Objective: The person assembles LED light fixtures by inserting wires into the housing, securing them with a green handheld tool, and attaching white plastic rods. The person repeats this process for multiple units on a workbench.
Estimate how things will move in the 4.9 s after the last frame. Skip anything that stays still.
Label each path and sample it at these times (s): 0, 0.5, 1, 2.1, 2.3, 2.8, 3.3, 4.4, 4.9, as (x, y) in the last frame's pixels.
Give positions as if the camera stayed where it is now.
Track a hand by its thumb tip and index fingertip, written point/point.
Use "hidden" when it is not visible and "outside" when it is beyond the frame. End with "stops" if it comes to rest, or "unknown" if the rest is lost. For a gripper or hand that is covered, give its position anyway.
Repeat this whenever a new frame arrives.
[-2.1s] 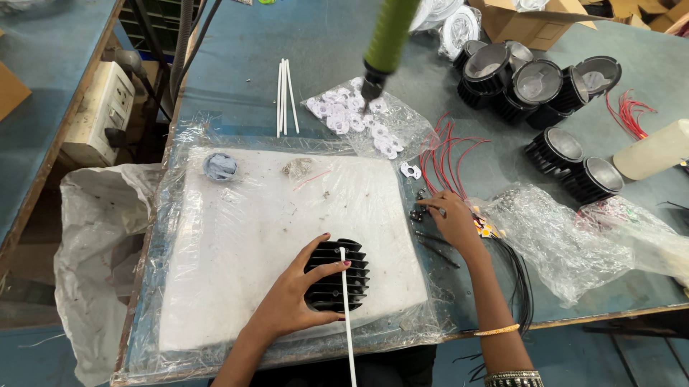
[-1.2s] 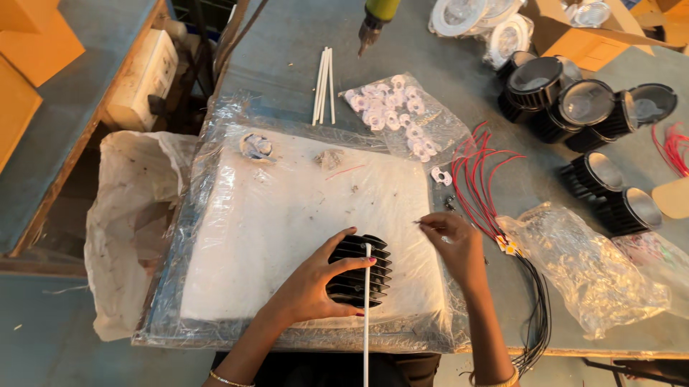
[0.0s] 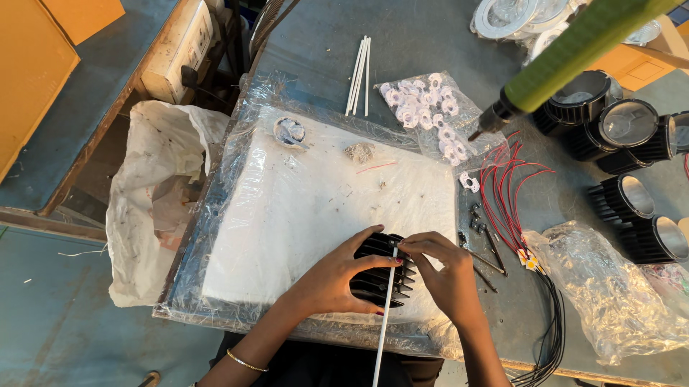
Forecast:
green electric screwdriver: (571, 56) (571, 56) (571, 56) (572, 141) (558, 188) (550, 192) (541, 198) (534, 187) (524, 174)
left hand: (381, 316)/(398, 265) (384, 257)/(393, 234) (392, 243)/(396, 238) (397, 242)/(399, 238) (395, 245)/(399, 239) (397, 250)/(400, 242) (395, 251)/(399, 244) (393, 249)/(402, 241) (395, 316)/(389, 233)
right hand: (412, 257)/(402, 244) (413, 261)/(403, 250) (409, 256)/(401, 244) (615, 176)/(513, 145) (609, 230)/(517, 189) (569, 225)/(500, 198) (545, 229)/(478, 197) (534, 220)/(473, 189) (444, 203)/(453, 190)

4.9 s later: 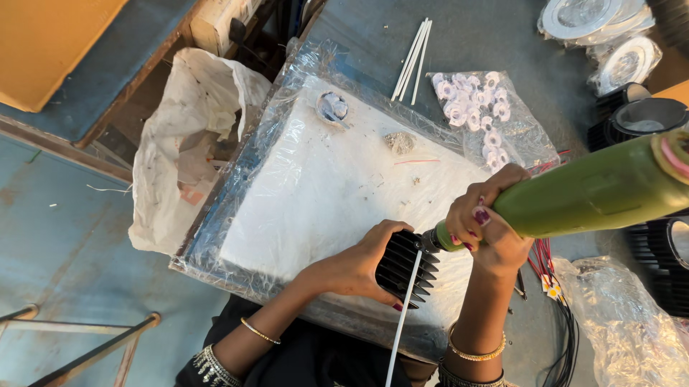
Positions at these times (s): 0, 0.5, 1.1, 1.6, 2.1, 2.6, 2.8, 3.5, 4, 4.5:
black finned lamp housing with white sleeve: (406, 269) (408, 261) (408, 268) (411, 283) (412, 269) (413, 269) (414, 271) (415, 278) (411, 271) (424, 238)
green electric screwdriver: (571, 197) (599, 212) (585, 216) (556, 252) (585, 225) (576, 224) (569, 225) (550, 239) (568, 217) outside
left hand: (400, 312)/(409, 228) (398, 298)/(411, 221) (401, 310)/(411, 230) (403, 328)/(414, 244) (407, 312)/(417, 227) (408, 312)/(417, 228) (407, 314)/(418, 230) (409, 320)/(420, 239) (406, 315)/(415, 230) (415, 214)/(420, 203)
right hand: (479, 211)/(492, 199) (526, 208)/(534, 204) (524, 207)/(535, 205) (524, 237)/(560, 232) (525, 205)/(544, 205) (526, 208)/(542, 207) (524, 212)/(539, 209) (539, 259)/(533, 237) (517, 226)/(523, 211) (653, 100)/(639, 80)

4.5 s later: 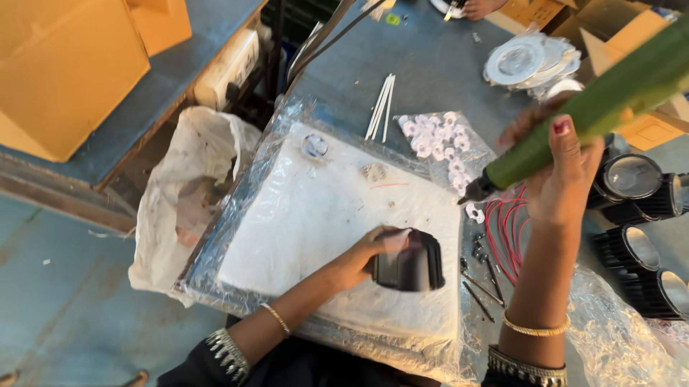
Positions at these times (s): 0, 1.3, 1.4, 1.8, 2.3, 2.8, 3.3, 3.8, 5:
black finned lamp housing with white sleeve: (408, 261) (441, 72) (444, 69) stops
green electric screwdriver: (581, 118) (540, 14) stops
black finned lamp housing: (627, 249) (627, 249) (627, 249) (627, 249) (615, 252) (438, 255) (384, 266) (404, 274) (404, 274)
LED chip with red and black wires: hidden hidden hidden hidden hidden hidden hidden (513, 289) (325, 257)
left hand: (399, 240)/(404, 233) (438, 246)/(434, 244) (426, 241)/(416, 246) (385, 238)/(386, 257) (370, 228)/(367, 243) (377, 195)/(384, 200) (355, 243)/(366, 223) (387, 208)/(398, 204) (314, 258)/(317, 265)
right hand: (561, 123)/(552, 111) (421, 66)/(472, 56) (428, 59)/(478, 49) (624, 112)/(673, 127) (576, 231)/(597, 238) (425, 291)/(429, 276) (492, 288)/(490, 284) (520, 298)/(522, 298) (337, 169)/(339, 155)

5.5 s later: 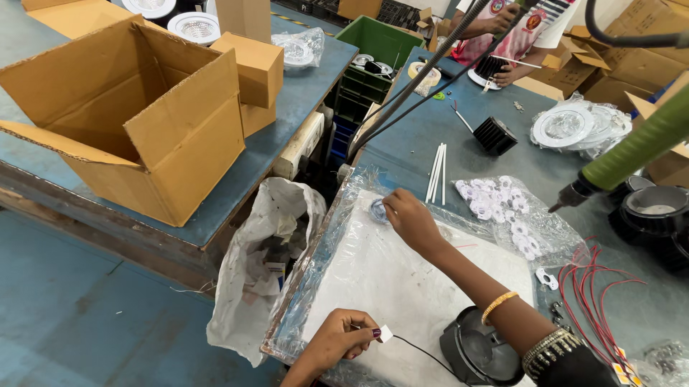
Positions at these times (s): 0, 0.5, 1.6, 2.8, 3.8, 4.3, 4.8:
LED chip with red and black wires: (384, 333) (384, 333) (382, 329) (386, 304) (417, 307) (408, 307) (398, 303)
small paste applicator stick: (383, 210) (380, 208) (388, 209) (400, 227) (403, 320) (399, 328) (429, 314)
left hand: (375, 333)/(378, 339) (373, 334)/(376, 339) (365, 324)/(369, 333) (365, 299)/(371, 309) (381, 310)/(389, 319) (375, 313)/(383, 325) (372, 312)/(379, 326)
right hand: (386, 209)/(385, 204) (396, 213)/(383, 210) (394, 207)/(390, 205) (416, 224)/(410, 223) (411, 345)/(413, 328) (413, 360)/(411, 339) (437, 326)/(430, 317)

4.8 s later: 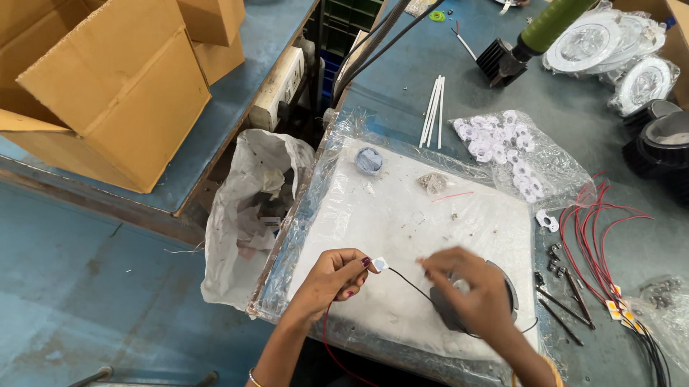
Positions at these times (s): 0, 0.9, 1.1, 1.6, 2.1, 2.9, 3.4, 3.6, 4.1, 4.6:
black finned lamp housing: (476, 296) (476, 296) (476, 296) (476, 296) (476, 296) (447, 286) (448, 317) (444, 321) (475, 326) (475, 326)
LED chip with red and black wires: (379, 263) (390, 277) (504, 320) (538, 322) (488, 297) (493, 324) stops
white plastic LED holder ring: (547, 220) (547, 220) (547, 220) (547, 220) (547, 220) (517, 210) (475, 285) (437, 315) (434, 317) (426, 321)
left hand: (366, 262)/(373, 274) (359, 274)/(366, 282) (406, 315)/(416, 312) (431, 304)/(439, 298) (417, 282)/(412, 275) (431, 329)/(403, 242) (429, 354)/(405, 274) (432, 363)/(403, 280) (424, 369)/(409, 347) (412, 318)/(417, 298)
right hand: (430, 273)/(423, 264) (397, 249)/(387, 238) (464, 360)/(445, 309) (493, 341)/(461, 304) (451, 306)/(428, 281) (511, 219)/(515, 207) (485, 294)/(475, 274) (433, 317)/(431, 299) (468, 325)/(459, 304) (493, 303)/(483, 294)

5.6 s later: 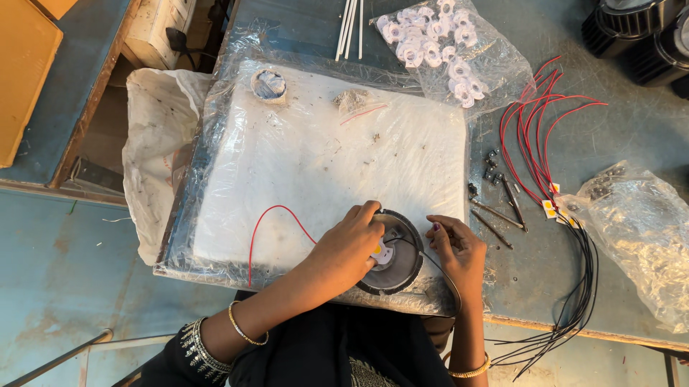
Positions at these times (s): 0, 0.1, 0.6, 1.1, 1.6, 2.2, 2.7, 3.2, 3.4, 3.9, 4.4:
white plastic LED holder ring: (382, 254) (383, 254) (384, 256) (382, 257) (384, 256) (388, 249) (395, 252) (375, 244) (367, 241) (368, 241) (371, 245)
left hand: (368, 262)/(377, 234) (369, 264)/(377, 234) (369, 263)/(374, 239) (365, 260)/(378, 243) (365, 254)/(381, 241) (369, 248)/(384, 235) (379, 251)/(388, 238) (363, 255)/(372, 224) (349, 243)/(361, 219) (348, 244)/(363, 223) (351, 246)/(366, 228)
right hand: (436, 225)/(430, 217) (436, 225)/(431, 217) (437, 228)/(432, 219) (437, 227)/(432, 218) (437, 227)/(431, 218) (400, 142)/(394, 134) (410, 230)/(405, 214) (391, 215)/(389, 201) (393, 208)/(384, 200) (430, 145)/(431, 140) (434, 156)/(434, 151)

